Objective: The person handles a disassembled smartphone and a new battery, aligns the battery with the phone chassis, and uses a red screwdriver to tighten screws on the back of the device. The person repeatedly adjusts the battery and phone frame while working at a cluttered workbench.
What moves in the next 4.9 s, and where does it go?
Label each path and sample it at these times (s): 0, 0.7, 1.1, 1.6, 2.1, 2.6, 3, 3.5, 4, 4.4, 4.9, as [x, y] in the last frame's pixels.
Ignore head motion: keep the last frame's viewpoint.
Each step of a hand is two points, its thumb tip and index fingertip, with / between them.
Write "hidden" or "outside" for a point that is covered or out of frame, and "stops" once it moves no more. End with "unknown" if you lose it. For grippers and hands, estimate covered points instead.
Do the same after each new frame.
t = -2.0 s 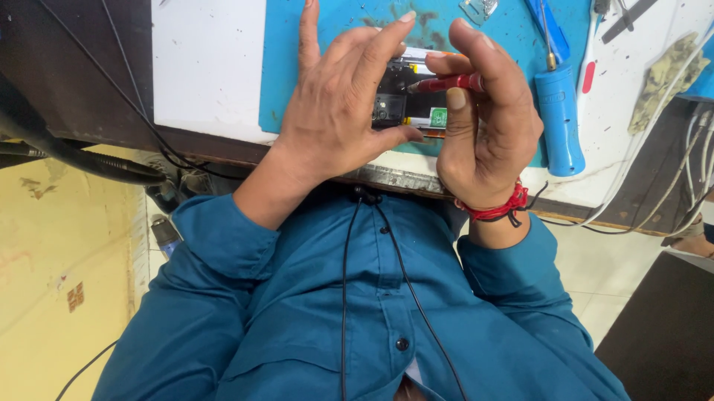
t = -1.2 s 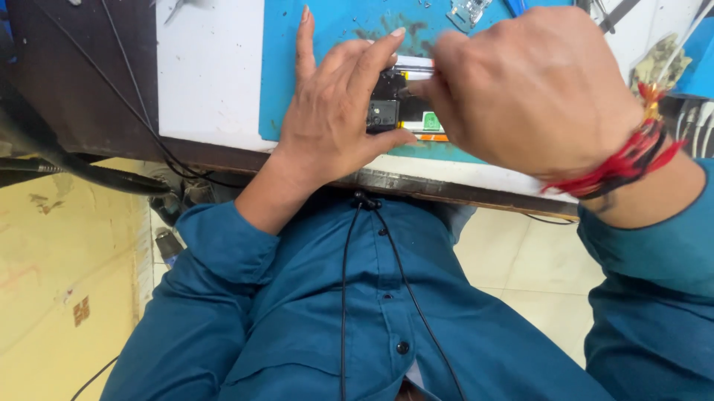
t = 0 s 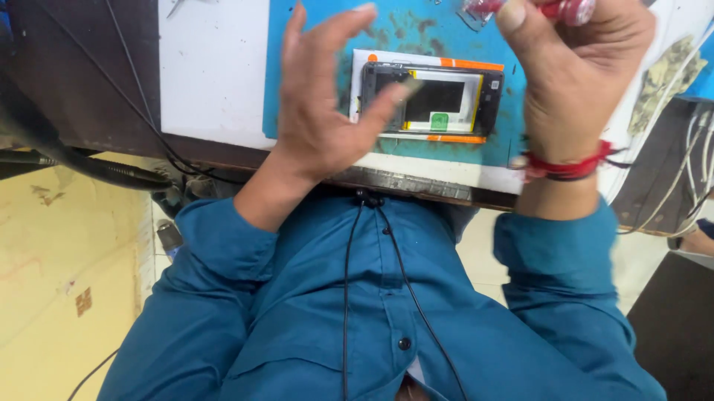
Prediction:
red screwdriver: [535, 8] [425, 12] [453, 40] [448, 54] [429, 67] [389, 114] [386, 115] hidden hidden hidden hidden
disassembled smartphone: [432, 100] [432, 100] [432, 100] [432, 100] [432, 100] [412, 99] [411, 99] [407, 88] [383, 84] [385, 85] [368, 95]
left hand: [400, 98]/[360, 20] [342, 69]/[324, 26] [374, 83]/[360, 47] [374, 86]/[370, 78] [381, 97]/[371, 63] [391, 140]/[345, 42] [391, 140]/[348, 43] [370, 131]/[344, 40] [377, 140]/[353, 37] [381, 135]/[356, 38] [384, 138]/[356, 43]
right hand: [494, 26]/[505, 28] [415, 8]/outside [477, 23]/outside [457, 48]/[495, 8] [424, 78]/[471, 20] [391, 116]/[396, 85] [384, 117]/[386, 88] [372, 133]/[407, 132] [376, 132]/[401, 127] [392, 137]/[398, 130] [374, 128]/[408, 120]

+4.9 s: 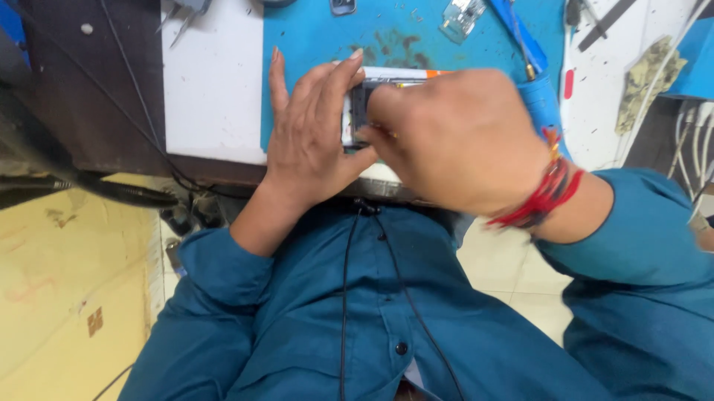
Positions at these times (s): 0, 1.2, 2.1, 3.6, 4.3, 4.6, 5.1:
red screwdriver: hidden [436, 100] [431, 111] [390, 75] hidden hidden hidden
disassembled smartphone: [368, 102] [417, 108] [417, 108] [402, 106] [368, 120] stops
left hand: [386, 143]/[356, 55] [371, 118]/[360, 100] [372, 121]/[363, 122] [399, 151]/[332, 49] [398, 149]/[335, 51] stops
right hand: [375, 134]/[407, 125] [442, 105]/[474, 80] [430, 120]/[458, 83] [389, 77]/[392, 40] [370, 96]/[394, 74] [381, 86]/[408, 75] [375, 94]/[407, 84]

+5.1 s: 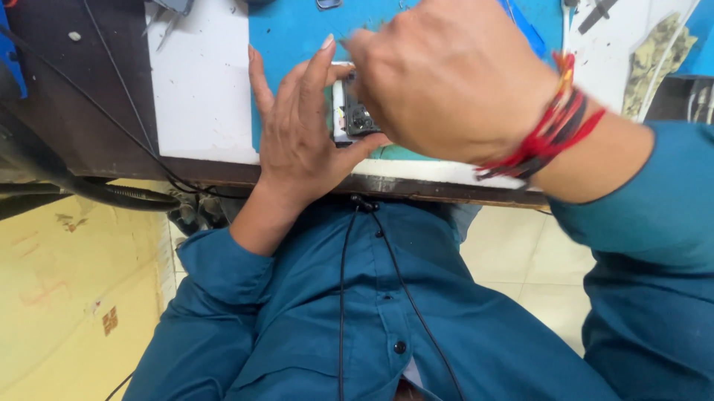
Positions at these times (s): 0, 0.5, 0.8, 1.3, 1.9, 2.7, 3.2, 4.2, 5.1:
red screwdriver: hidden [402, 34] [396, 12] [410, 68] [406, 88] [374, 52] [371, 41] hidden hidden
disassembled smartphone: [357, 111] [405, 111] [389, 101] [389, 101] [389, 101] [377, 102] [362, 108] [370, 115] [372, 114]
left hand: [392, 143]/[323, 50] [383, 139]/[304, 52] [355, 108]/[290, 46] [351, 105]/[333, 74] [354, 106]/[351, 100] [395, 150]/[308, 41] [396, 146]/[311, 42] [395, 148]/[318, 41] [395, 147]/[323, 43]
right hand: [364, 87]/[396, 74] [367, 55]/[383, 33] [378, 18]/outside [411, 74]/[438, 43] [404, 99]/[427, 70] [377, 54]/[370, 16] [357, 52]/[353, 28] [367, 53]/[392, 36] [382, 62]/[400, 45]

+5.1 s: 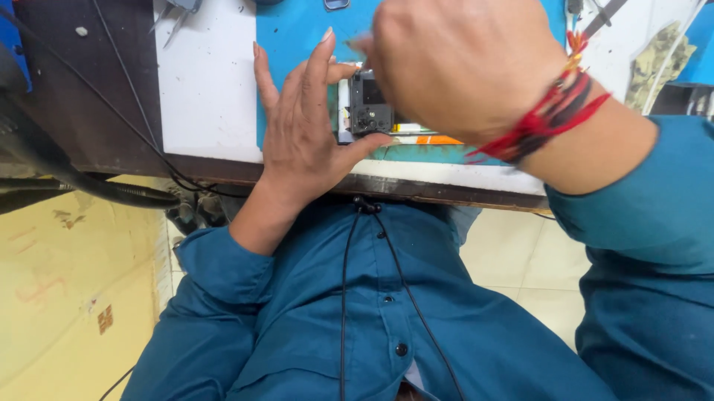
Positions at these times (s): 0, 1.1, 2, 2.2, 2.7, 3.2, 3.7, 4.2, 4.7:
red screwdriver: hidden hidden [414, 80] [415, 81] [409, 88] [392, 85] hidden hidden hidden
disassembled smartphone: [375, 109] [414, 96] [400, 98] [400, 98] [400, 98] [398, 93] [365, 95] [360, 105] [362, 112]
left hand: [396, 144]/[326, 38] [389, 134]/[336, 49] [354, 102]/[348, 96] [354, 102]/[349, 95] [357, 99]/[352, 95] [390, 139]/[321, 34] [392, 139]/[325, 36] [394, 140]/[327, 42] [390, 138]/[331, 40]
right hand: [385, 58]/[403, 41] outside [425, 86]/[454, 60] [425, 86]/[454, 60] [406, 93]/[436, 48] [396, 84]/[393, 39] [370, 95]/[385, 76] [371, 93]/[399, 82] [390, 106]/[380, 71]

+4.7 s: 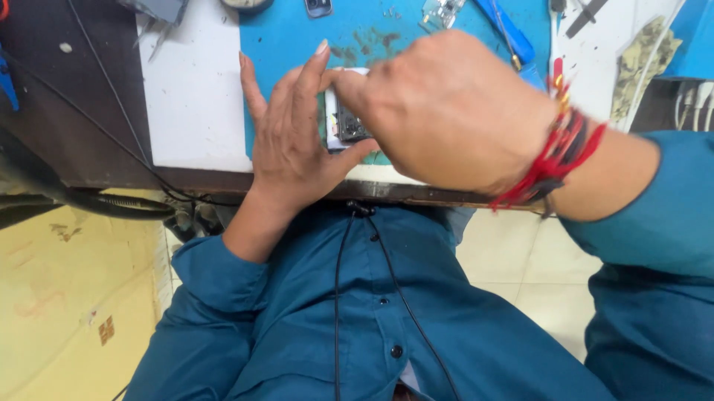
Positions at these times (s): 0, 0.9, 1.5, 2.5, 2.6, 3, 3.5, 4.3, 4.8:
red screwdriver: hidden hidden [449, 33] [426, 104] [425, 114] [410, 120] [391, 126] [412, 115] [425, 108]
disassembled smartphone: [351, 120] [403, 107] [401, 103] [398, 101] [402, 100] [403, 98] [403, 94] [409, 99] [394, 99]
left hand: [382, 143]/[318, 50] [383, 150]/[325, 56] [389, 116]/[354, 61] [398, 146]/[362, 55] [395, 143]/[357, 49] [389, 139]/[357, 50] [397, 136]/[356, 49] stops

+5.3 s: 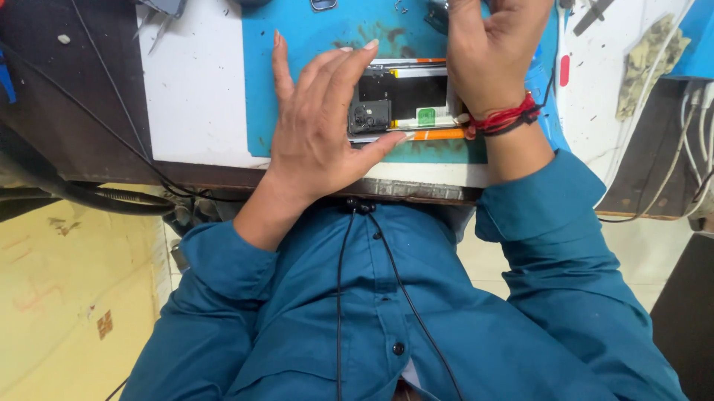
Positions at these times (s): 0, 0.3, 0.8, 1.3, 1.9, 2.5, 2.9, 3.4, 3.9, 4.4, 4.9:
red screwdriver: [457, 63] [471, 34] [444, 86] [436, 93] [391, 97] hidden hidden hidden hidden hidden hidden
disassembled smartphone: [413, 100] [411, 99] [416, 101] [416, 101] [416, 96] [412, 95] [366, 110] [368, 120] [380, 112] [425, 99] [420, 99]
left hand: [400, 138]/[368, 47] [380, 108]/[361, 68] [371, 100]/[367, 96] [387, 118]/[375, 80] [395, 135]/[339, 40] [390, 132]/[340, 41] [394, 132]/[347, 33] [389, 135]/[351, 41] [403, 137]/[352, 45] [399, 142]/[347, 44] [398, 139]/[355, 47]
right hand: outside [478, 41]/[510, 3] [451, 94]/[479, 58] [425, 106]/[464, 50] [392, 101]/[396, 74] [365, 102]/[361, 81] [372, 84]/[412, 80] [395, 104]/[391, 85] [381, 91]/[417, 80] outside outside

